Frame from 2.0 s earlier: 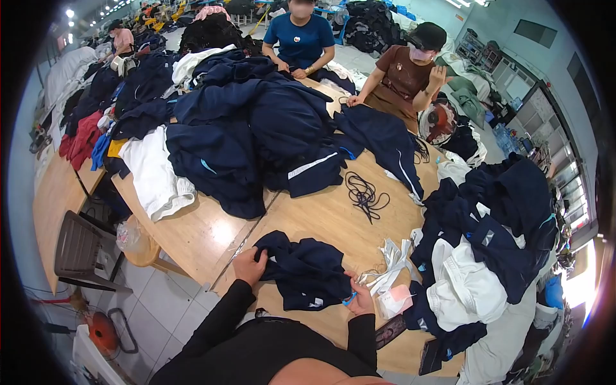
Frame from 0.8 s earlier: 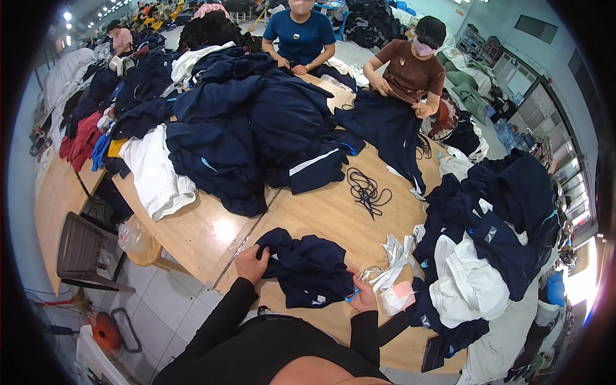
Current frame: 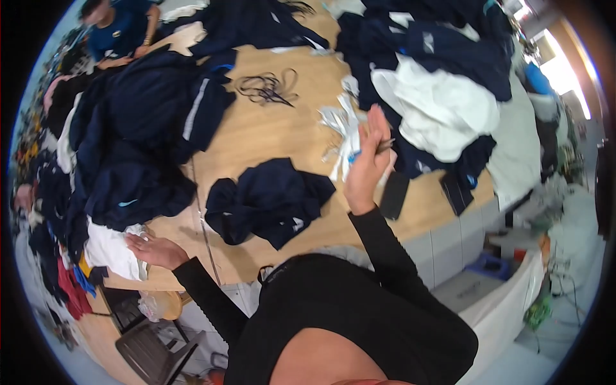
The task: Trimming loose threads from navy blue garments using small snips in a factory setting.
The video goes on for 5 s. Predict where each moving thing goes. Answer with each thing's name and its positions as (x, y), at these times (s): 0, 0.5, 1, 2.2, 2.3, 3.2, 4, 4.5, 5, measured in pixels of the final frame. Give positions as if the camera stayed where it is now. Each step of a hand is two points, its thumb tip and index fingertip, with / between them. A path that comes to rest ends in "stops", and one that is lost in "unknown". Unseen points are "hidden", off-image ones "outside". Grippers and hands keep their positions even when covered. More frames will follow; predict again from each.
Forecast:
navy shorts with white stripes: (269, 202) (269, 202) (269, 202) (269, 202) (269, 202) (261, 160) (266, 186) stops
blue-handled thread snips: (368, 152) hidden hidden hidden (334, 162) (346, 181) (355, 182) (357, 156) (368, 153)
left hand: (134, 246)/(131, 231) (271, 204)/(251, 175) (200, 133)/(197, 86) (218, 225)/(175, 217) (226, 236)/(186, 232) (223, 238)/(206, 234) (194, 234)/(200, 231) (173, 231)/(200, 218) (172, 235)/(203, 212)
right hand: (379, 130)/(377, 110) (305, 181)/(301, 167) (311, 189)/(305, 177) (310, 160)/(303, 155) (319, 157)/(312, 150) (336, 192)/(335, 181) (348, 192)/(333, 170) (349, 166)/(340, 152) (359, 158)/(349, 148)

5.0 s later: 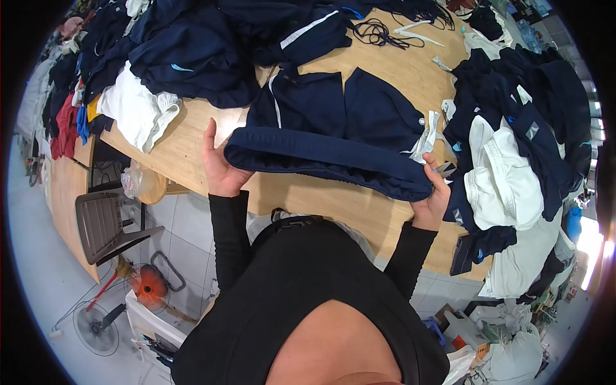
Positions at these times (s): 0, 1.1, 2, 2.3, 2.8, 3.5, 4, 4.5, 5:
blue-handled thread snips: (438, 170) (418, 186) (451, 186) (449, 187) (408, 179) (382, 177) (401, 167) (370, 176) (372, 174)
left hand: (210, 123)/(255, 119) (223, 130)/(252, 119) (257, 150)/(264, 136) (256, 152)/(263, 135) (262, 141)/(286, 127) (311, 164)/(289, 123) (271, 178)/(259, 141) (254, 144)/(225, 100) (252, 118)/(232, 87)
right hand: (429, 168)/(425, 154) (431, 164)/(423, 150) (436, 167)/(443, 159) (436, 168)/(440, 159) (379, 167)/(385, 155) (368, 165)/(363, 171) (384, 158)/(381, 159) (366, 167)/(363, 171) (369, 162)/(371, 158)

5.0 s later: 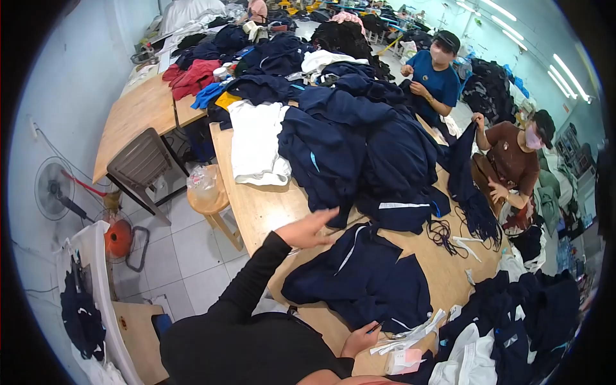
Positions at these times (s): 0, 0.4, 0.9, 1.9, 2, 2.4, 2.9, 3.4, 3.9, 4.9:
navy shorts with white stripes: (366, 279) (366, 279) (366, 279) (366, 279) (366, 279) (366, 279) (369, 281) (375, 288) (371, 285) (362, 284)
blue-handled thread snips: (371, 330) (374, 327) (365, 327) (367, 328) (368, 327) (367, 327) (370, 327) (366, 330) (380, 338) (367, 280)
left hand: (333, 241)/(336, 209) (327, 249)/(328, 234) (319, 247)/(322, 235) (319, 231)/(318, 207) (317, 207)/(304, 175) (314, 229)/(314, 209) (363, 237)/(369, 225) (353, 248)/(354, 244) (335, 272)/(331, 274) (345, 281)/(338, 280)
right hand: (375, 321)/(378, 319) (376, 322)/(378, 320) (372, 322)/(367, 324) (370, 321)/(367, 322) (370, 322)/(366, 324) (369, 321)/(366, 322) (370, 322)/(367, 324) (370, 323)/(366, 325) (384, 329)/(375, 326) (352, 282)/(358, 283)

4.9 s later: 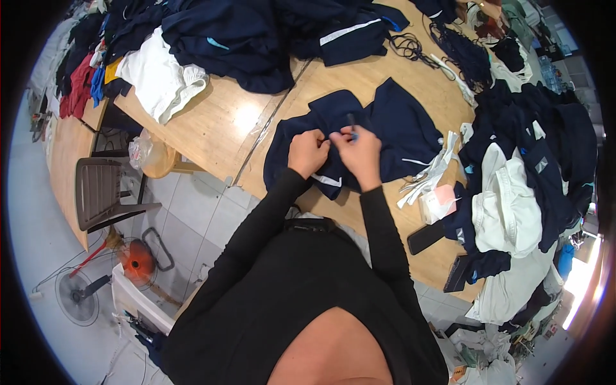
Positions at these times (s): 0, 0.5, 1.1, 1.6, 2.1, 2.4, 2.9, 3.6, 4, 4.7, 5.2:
navy shorts with white stripes: (351, 135) (341, 155) (335, 160) (363, 149) (361, 145) (346, 148) (318, 153) (339, 170) (339, 169) (331, 157) (330, 154)
blue-handled thread snips: (352, 128) (415, 166) (432, 163) (383, 167) (456, 160) (437, 154) (403, 179) (446, 190) (453, 197) (434, 190) (365, 168)
left hand: (330, 140)/(321, 143) (249, 139)/(271, 128) (231, 132)/(246, 126) (328, 174)/(335, 152) (339, 134)/(338, 117) (302, 134)/(304, 129) (353, 153)/(351, 145) (260, 126)/(273, 127) (258, 125)/(276, 123) (274, 133)/(269, 106) (302, 158)/(303, 142)
right hand: (337, 139)/(345, 136) (413, 153)/(408, 150) (420, 162)/(409, 150) (364, 168)/(363, 154) (442, 153)/(443, 150) (425, 149)/(430, 148) (387, 173)/(383, 179) (441, 183)/(435, 176) (449, 190)/(445, 180) (414, 177)/(419, 165) (338, 181)/(361, 143)

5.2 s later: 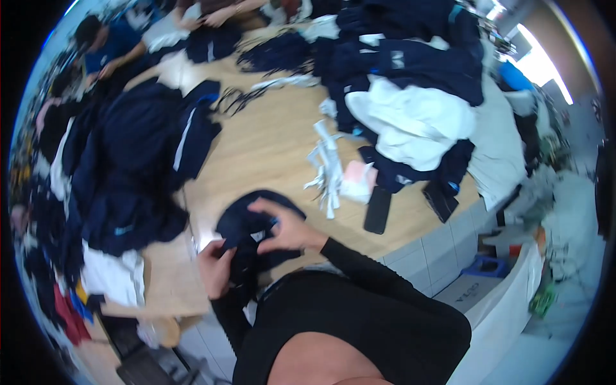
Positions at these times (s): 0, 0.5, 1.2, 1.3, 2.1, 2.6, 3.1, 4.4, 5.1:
navy shorts with white stripes: (255, 229) (384, 107) hidden hidden hidden hidden hidden hidden hidden
blue-handled thread snips: (272, 223) (478, 85) (403, 167) (413, 164) (418, 167) (308, 225) (335, 200) (284, 205) hidden
navy garment with teal logo: (133, 217) (133, 217) (133, 217) (133, 217) (133, 217) (133, 217) (133, 220) (217, 215) (220, 211)
left hand: (234, 253)/(226, 242) (181, 253)/(173, 233) (222, 267)/(314, 256) (215, 327)/(382, 307) (135, 299)/(181, 314) (178, 234)/(169, 233) (178, 211)/(180, 213) (220, 236)/(204, 227) (226, 223)/(214, 215)
right hand: (262, 250)/(255, 209) (451, 77)/(448, 84) (397, 163)/(394, 161) (404, 159)/(400, 156) (408, 163)/(404, 162) (302, 226)/(305, 222) (326, 203)/(328, 201) (278, 218)/(276, 207) (269, 351)/(257, 381)

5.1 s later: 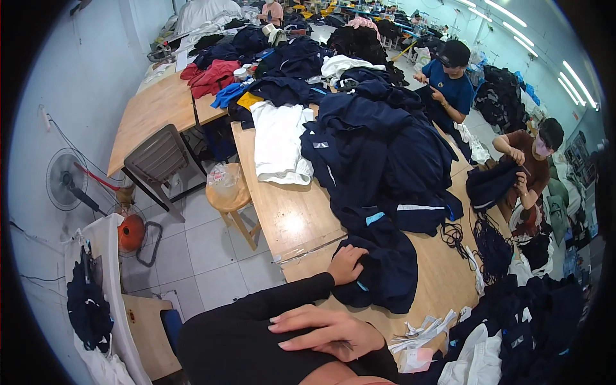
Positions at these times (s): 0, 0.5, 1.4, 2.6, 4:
blue-handled thread snips: hidden hidden hidden (386, 331) (397, 305)
left hand: (360, 265)/(366, 253) (360, 258)/(365, 232) (131, 147)/(84, 171) (349, 304)/(360, 283) (367, 274)/(371, 255)
right hand: (311, 346)/(286, 345) (335, 353)/(320, 347) (360, 357)/(346, 356) (392, 318)/(378, 319) (394, 303)/(401, 299)

